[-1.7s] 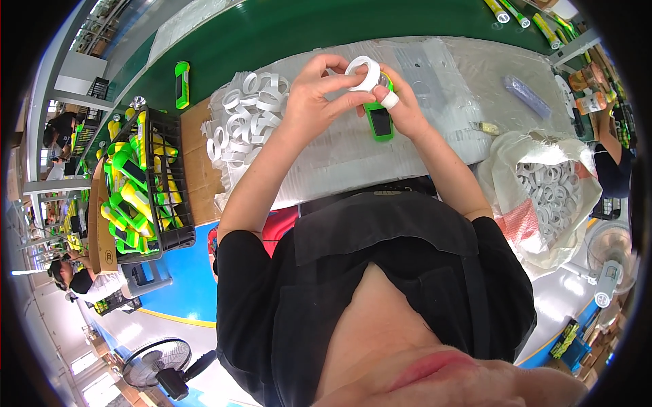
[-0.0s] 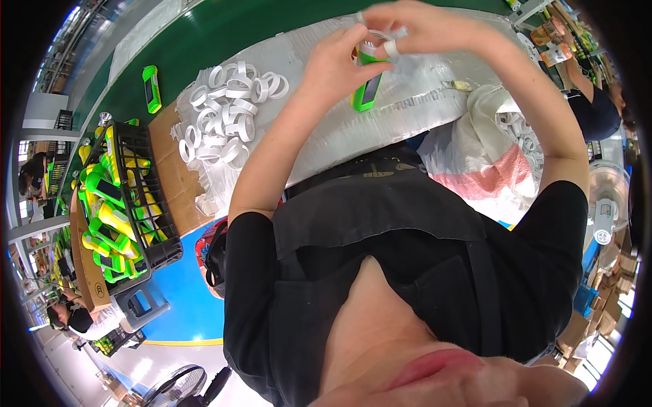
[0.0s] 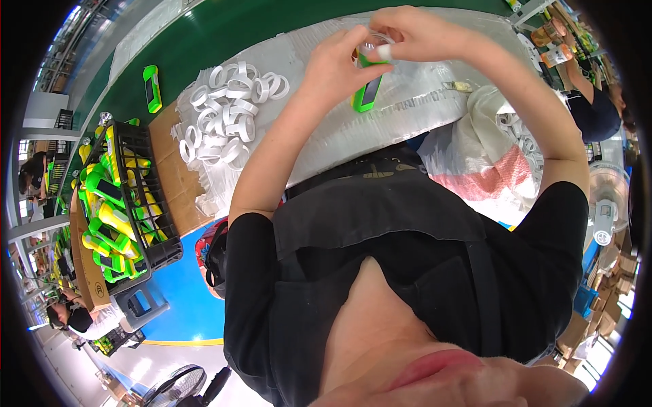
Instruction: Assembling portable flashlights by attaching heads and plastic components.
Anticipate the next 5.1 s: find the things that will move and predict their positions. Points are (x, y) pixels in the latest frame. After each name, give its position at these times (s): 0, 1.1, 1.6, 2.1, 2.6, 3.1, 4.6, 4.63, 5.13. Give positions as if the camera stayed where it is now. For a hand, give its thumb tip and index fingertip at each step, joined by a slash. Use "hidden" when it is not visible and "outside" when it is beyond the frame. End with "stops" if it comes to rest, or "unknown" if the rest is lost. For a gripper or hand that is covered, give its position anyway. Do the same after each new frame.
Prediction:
green and yellow flashlight: (369, 80) (290, 36) outside stops
white plastic ring: (379, 44) (288, 32) outside stops
green and yellow flashlight: (152, 89) (152, 89) (159, 76) (332, 28) (377, 104) (417, 102) (394, 106) (390, 107) (347, 66)
left hand: (388, 69)/(375, 44) (317, 35)/outside (173, 84)/(154, 75) (328, 54)/(321, 21) (349, 57)/(366, 58) (391, 60)/(392, 40) (373, 85)/(388, 73) (370, 84)/(386, 73) (299, 66)/(288, 48)
right hand: (374, 79)/(370, 34) (306, 66)/(290, 43) outside (329, 12)/(324, 16) (364, 99)/(344, 89) (410, 75)/(393, 68) (377, 88)/(363, 86) (374, 88)/(359, 86) (348, 54)/(325, 46)

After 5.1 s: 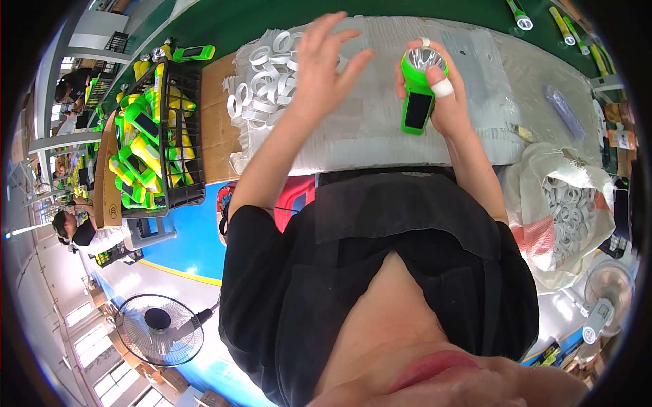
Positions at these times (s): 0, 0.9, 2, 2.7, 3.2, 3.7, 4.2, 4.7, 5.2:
green and yellow flashlight: (420, 92) (414, 97) (430, 103) (435, 104) (429, 97) (428, 100) outside outside outside
white plastic ring: hidden (397, 55) (445, 75) (456, 72) (440, 66) (424, 42) outside stops
wrapped stack of clear bluish lenses: (564, 112) (564, 112) (564, 112) (564, 112) (564, 112) (564, 112) (564, 112) (567, 111) (499, 72)
left hand: (371, 59)/(365, 38) (397, 83)/(393, 59) (448, 102)/(439, 65) (458, 99)/(447, 67) (444, 88)/(431, 57) (434, 46)/(451, 23) (480, 15)/outside (547, 110)/(554, 83) (457, 81)/(467, 47)
right hand: (425, 69)/(404, 49) (402, 83)/(399, 61) (457, 88)/(447, 57) (463, 78)/(476, 64) (434, 85)/(444, 63) (432, 144)/(410, 131) (565, 131)/(578, 107) (561, 124)/(568, 108) (493, 85)/(489, 69)

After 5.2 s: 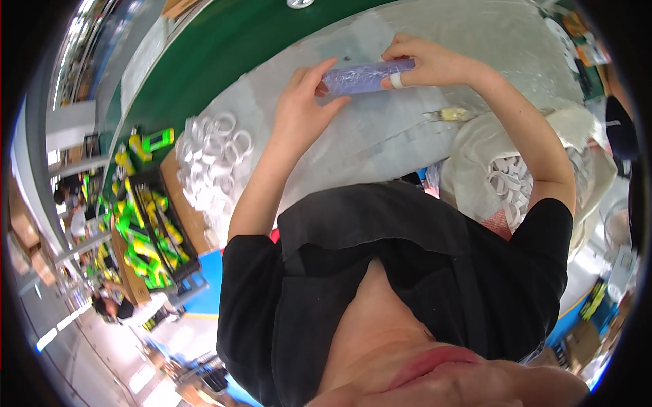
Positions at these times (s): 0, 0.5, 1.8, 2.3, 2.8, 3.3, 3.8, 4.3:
wrapped stack of clear bluish lenses: (367, 77) (316, 114) (315, 104) (309, 101) (318, 91) (308, 96) stops
left hand: (347, 98)/(338, 58) (307, 123)/(283, 98) (298, 101)/(295, 87) (290, 94)/(289, 86) (323, 91)/(317, 69) (278, 76)/(292, 63) (316, 96)/(309, 69) (317, 93)/(309, 68)
right hand: (390, 80)/(387, 57) (388, 60)/(382, 46) (391, 60)/(385, 52) (383, 62)/(379, 54) (388, 49)/(380, 37) (387, 52)/(380, 41) (398, 38)/(389, 29) (393, 46)/(388, 31)

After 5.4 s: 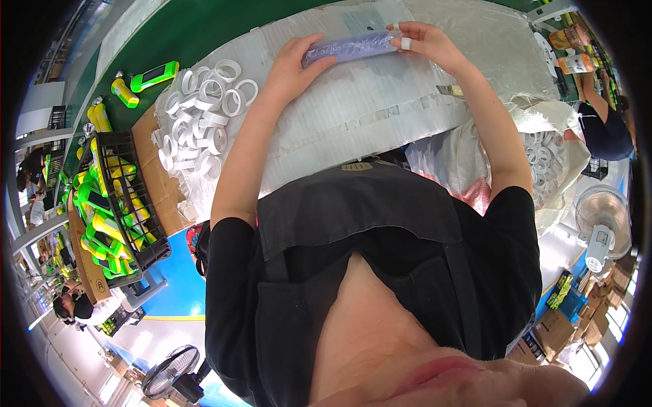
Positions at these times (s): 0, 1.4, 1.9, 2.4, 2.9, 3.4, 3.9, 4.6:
wrapped stack of clear bluish lenses: (349, 48) (355, 38) (355, 38) (357, 37) (349, 36) (347, 30) (351, 25) (342, 30)
left hand: (333, 62)/(323, 34) (322, 48)/(317, 27) (305, 39)/(309, 33) (300, 38)/(297, 36) (307, 44)/(304, 44) (311, 43)/(308, 41) (311, 36)/(310, 36) (317, 41)/(313, 27)
right hand: (395, 40)/(388, 27) (413, 36)/(406, 20) (406, 34)/(402, 23) (410, 32)/(403, 21) (347, 33)/(339, 19) (338, 23)/(334, 15) (336, 14)/(330, 10) (346, 27)/(336, 17)

